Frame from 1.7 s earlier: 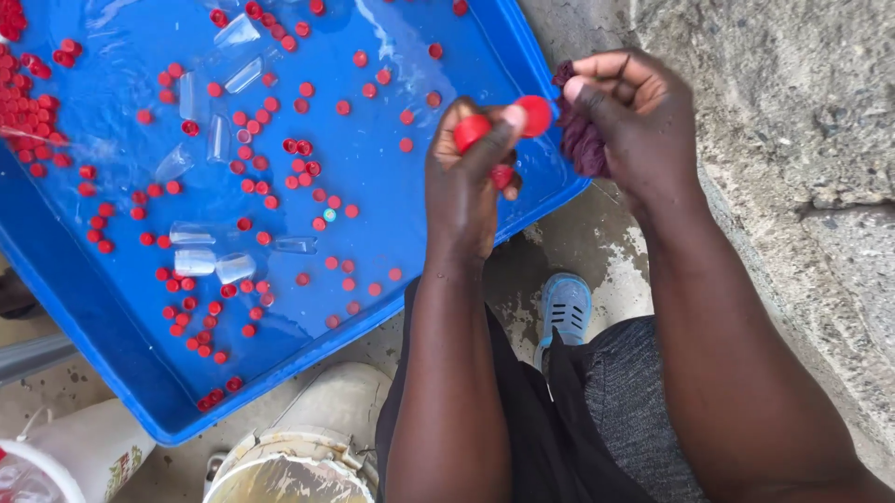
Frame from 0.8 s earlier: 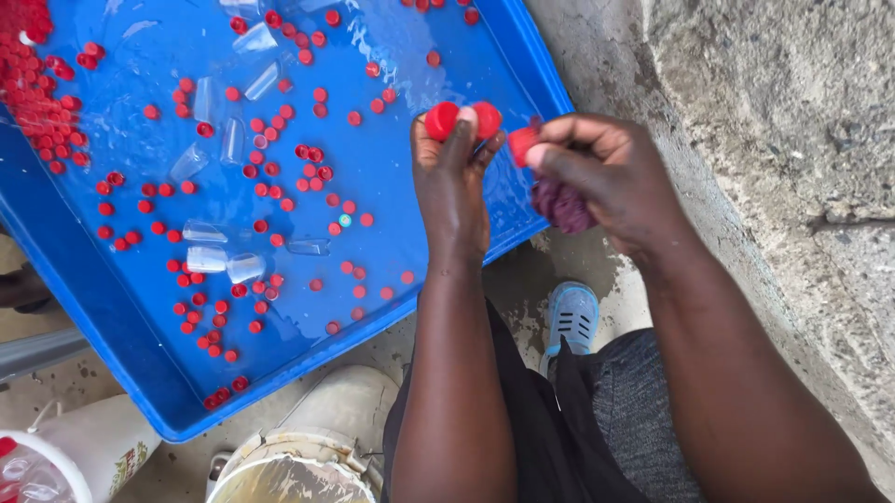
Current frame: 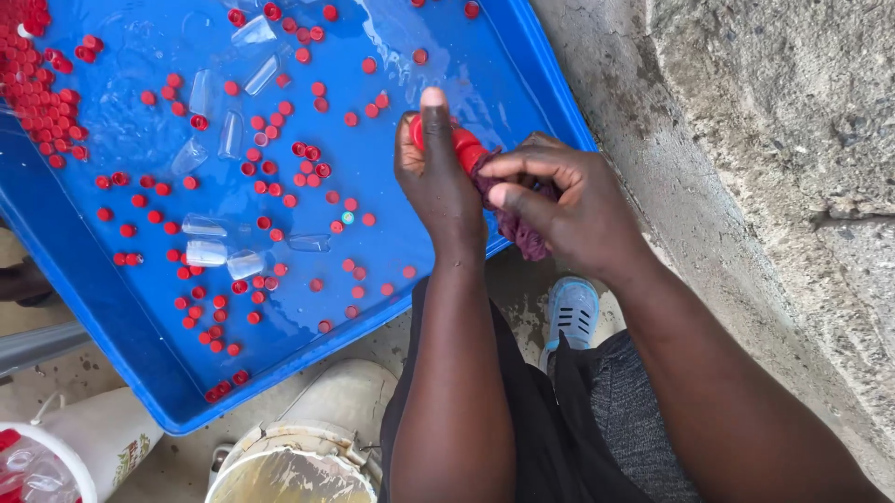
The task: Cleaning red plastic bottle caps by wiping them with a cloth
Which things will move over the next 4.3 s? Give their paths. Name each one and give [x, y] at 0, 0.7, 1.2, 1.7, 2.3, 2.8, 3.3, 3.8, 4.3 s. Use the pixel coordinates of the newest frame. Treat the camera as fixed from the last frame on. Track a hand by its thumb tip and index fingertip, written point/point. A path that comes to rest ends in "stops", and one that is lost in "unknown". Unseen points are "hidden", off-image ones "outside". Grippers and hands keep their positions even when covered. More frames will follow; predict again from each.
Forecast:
handful of red bottle caps: [450, 141] [447, 159] [442, 147] [485, 123] [490, 125] [498, 136] [488, 143] [551, 145] [521, 172]
purple cloth: [520, 217] [507, 203] [558, 162] [550, 154] [544, 202] [553, 177] [587, 171] [596, 149] [598, 175]
left hand: [430, 101]/[442, 154] [388, 105]/[438, 147] [376, 122]/[428, 134] [491, 90]/[492, 125] [485, 96]/[488, 126] [501, 103]/[498, 150] [451, 98]/[483, 119] [532, 109]/[550, 148] [467, 99]/[544, 122]
right hand: [494, 191]/[479, 175] [491, 203]/[473, 195] [554, 118]/[551, 103] [520, 133]/[526, 148] [507, 155]/[519, 159] [524, 182]/[510, 166] [588, 124]/[576, 109] [584, 98]/[589, 92] [574, 122]/[583, 109]

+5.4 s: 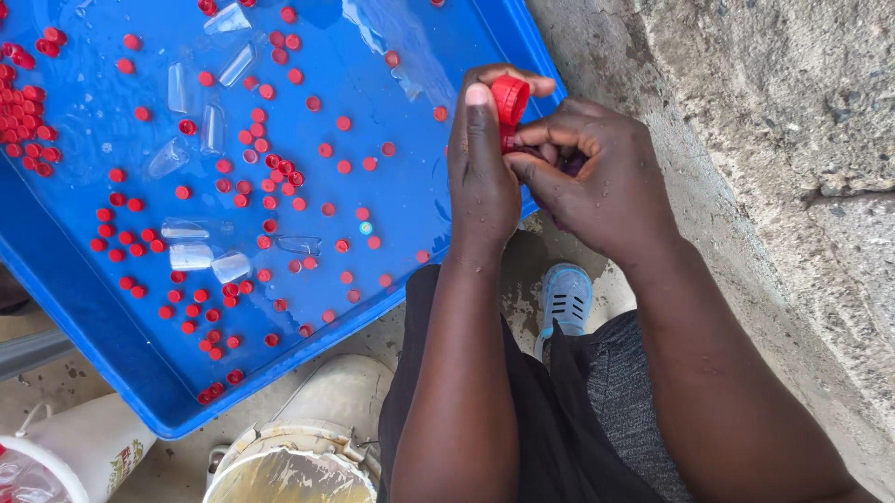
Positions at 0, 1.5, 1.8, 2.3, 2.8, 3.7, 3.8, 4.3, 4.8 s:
handful of red bottle caps: [508, 109] [514, 134] [515, 126] [538, 103] [516, 90] [501, 112] [503, 96] [529, 95] [520, 103]
purple cloth: [562, 162] [609, 151] [587, 164] [588, 139] [552, 178] [549, 155] [523, 176] [551, 174] [542, 174]
left hand: [471, 93]/[527, 88] [492, 91]/[550, 48] [498, 94]/[545, 53] [529, 89]/[563, 67] [516, 90]/[527, 47] [488, 94]/[515, 89] [499, 88]/[510, 57] [530, 103]/[535, 61] [507, 98]/[532, 79]
right hand: [510, 158]/[509, 147] [600, 96]/[597, 90] [563, 115]/[562, 121] [560, 100]/[559, 96] [531, 120]/[527, 88] [512, 122]/[497, 105] [513, 110]/[506, 94] [544, 103]/[535, 90] [527, 113]/[524, 107]

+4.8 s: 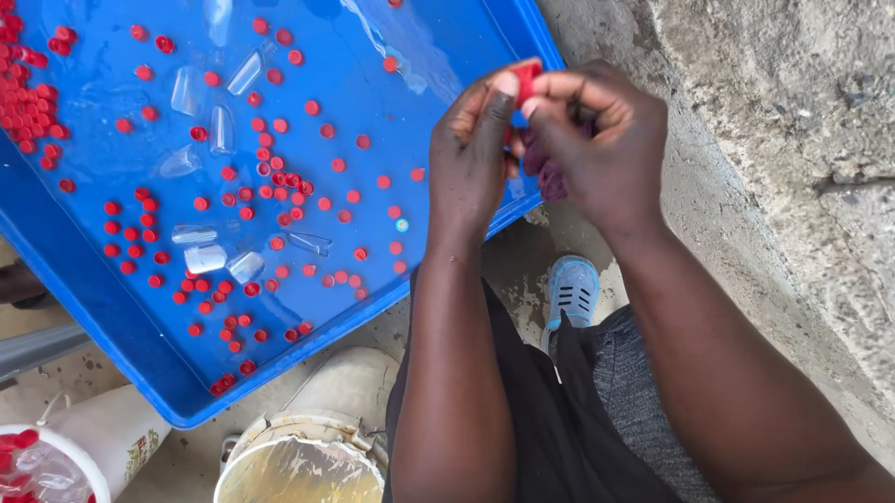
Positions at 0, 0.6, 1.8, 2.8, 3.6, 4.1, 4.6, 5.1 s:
handful of red bottle caps: [523, 89] [519, 104] [539, 94] [508, 120] [505, 117] [517, 102] [511, 104] [515, 124]
purple cloth: [545, 162] [570, 145] [574, 158] [597, 138] [557, 148] [569, 150] [551, 162] [624, 122]
left hand: [510, 84]/[536, 66] [496, 75]/[545, 69] [567, 97]/[565, 39] [468, 65]/[540, 96] [494, 83]/[511, 147] [502, 75]/[543, 69] [494, 73]/[530, 68] [495, 70]/[550, 96]
right hand: [531, 100]/[527, 94] [523, 117]/[522, 94] [580, 80]/[572, 75] [597, 71]/[584, 63] [505, 125]/[507, 120] [517, 125]/[515, 93] [512, 119]/[512, 97] [607, 68]/[595, 58]

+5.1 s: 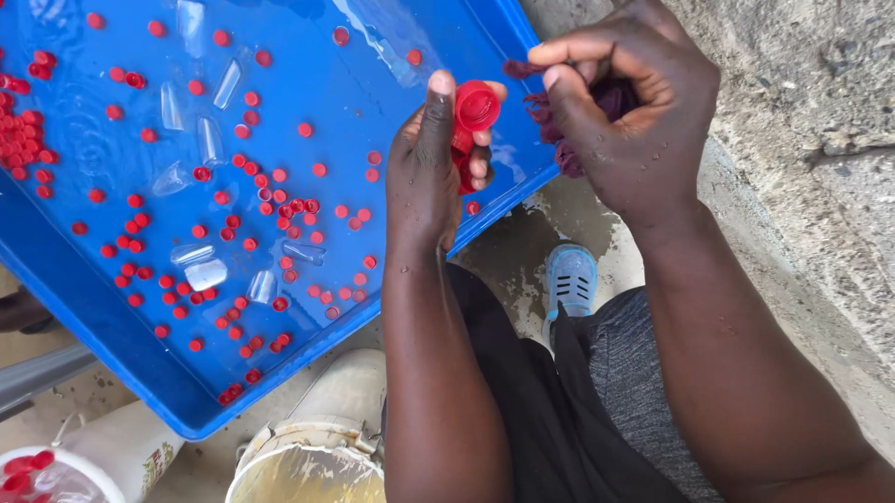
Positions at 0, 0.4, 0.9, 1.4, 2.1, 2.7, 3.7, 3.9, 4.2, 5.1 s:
handful of red bottle caps: [470, 129] [461, 127] [457, 129] [473, 96] [461, 99] [489, 95] [477, 88] [472, 115] [483, 82] [481, 77]
purple cloth: [576, 119] [570, 124] [555, 126] [528, 169] [521, 182] [534, 141] [514, 170] [526, 147] [538, 145] [530, 158]
left hand: [438, 77]/[505, 95] [418, 75]/[489, 96] [412, 69]/[473, 102] [480, 88]/[485, 52] [466, 87]/[476, 59] [481, 82]/[478, 30] [462, 71]/[496, 58] [455, 82]/[464, 144] [494, 82]/[487, 37] [483, 79]/[502, 43]
right hand: [553, 65]/[540, 55] [563, 57]/[545, 40] [516, 80]/[505, 75] [507, 95]/[492, 89] [488, 125]/[465, 96] [497, 63]/[493, 73] [482, 112]/[472, 74] [466, 128]/[470, 124] [509, 70]/[508, 86] [498, 91]/[498, 93]

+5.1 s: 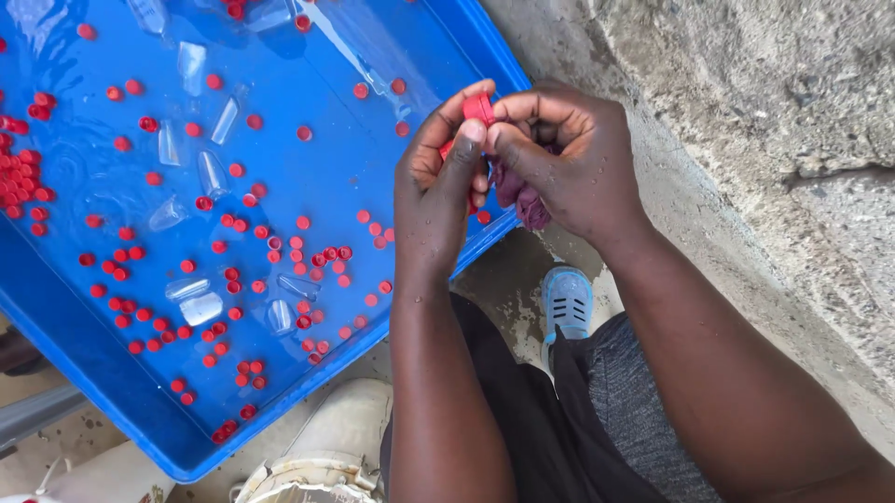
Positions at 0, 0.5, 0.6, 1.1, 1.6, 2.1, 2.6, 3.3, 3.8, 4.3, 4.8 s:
handful of red bottle caps: [473, 120] [466, 139] [471, 139] [459, 143] [454, 154] [469, 125] [416, 152] [429, 144] [450, 133] [452, 130] [441, 132]
purple cloth: [522, 193] [523, 165] [525, 162] [516, 168] [545, 167] [544, 174] [540, 172] [508, 154] [509, 161] [510, 163] [504, 126]
left hand: [474, 123]/[490, 88] [448, 115]/[480, 115] [457, 118]/[486, 132] [437, 116]/[469, 138] [405, 113]/[476, 124] [459, 113]/[476, 97] [370, 118]/[420, 99] [385, 110]/[435, 93] [418, 90]/[456, 99] [418, 93]/[458, 99] [404, 92]/[449, 95]
right hand: [489, 132]/[489, 134] [467, 153]/[465, 136] [470, 148]/[472, 139] [480, 147]/[461, 145] [500, 125]/[507, 118] [526, 113]/[521, 107] [531, 136]/[510, 125] [496, 114]/[488, 107] [487, 207]/[493, 179] [485, 146]/[478, 121] [488, 164]/[492, 131]

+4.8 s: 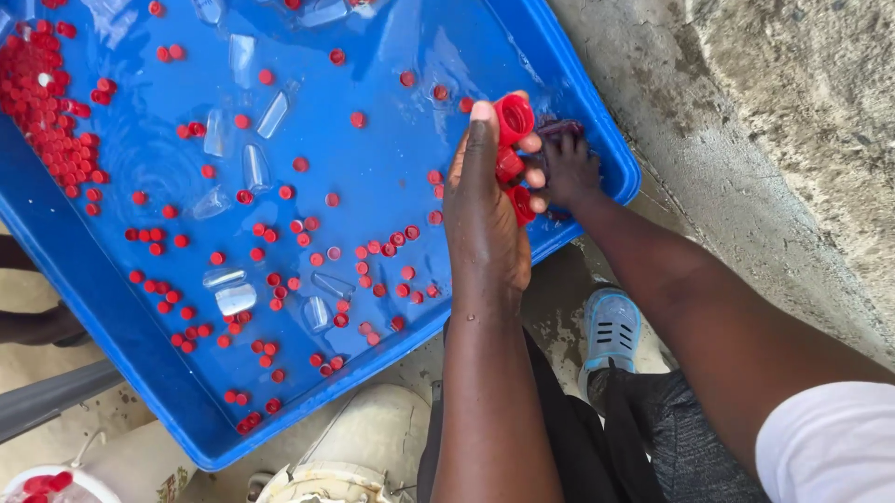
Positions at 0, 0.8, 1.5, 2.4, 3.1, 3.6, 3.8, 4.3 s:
handful of red bottle caps: [512, 156] [467, 154] [457, 104] [508, 133] [509, 103] [532, 102] [527, 119] [525, 125]
purple cloth: [558, 137] [610, 149] [571, 107] [585, 78] [589, 147] [585, 127] [580, 143] [570, 139]
left hand: [477, 111]/[524, 114] [417, 134]/[452, 117] [424, 102]/[448, 76] [536, 121]/[521, 86] [530, 100]/[518, 52] [529, 96]/[534, 68] [512, 96]/[535, 102] [520, 103]/[527, 118]
right hand: [537, 176]/[544, 142] [605, 211]/[629, 153] [601, 54]/[543, 64] [615, 6]/[590, 11] [562, 101]/[545, 108] [545, 94]/[547, 112] [542, 119]/[542, 125] [535, 152]/[530, 131]

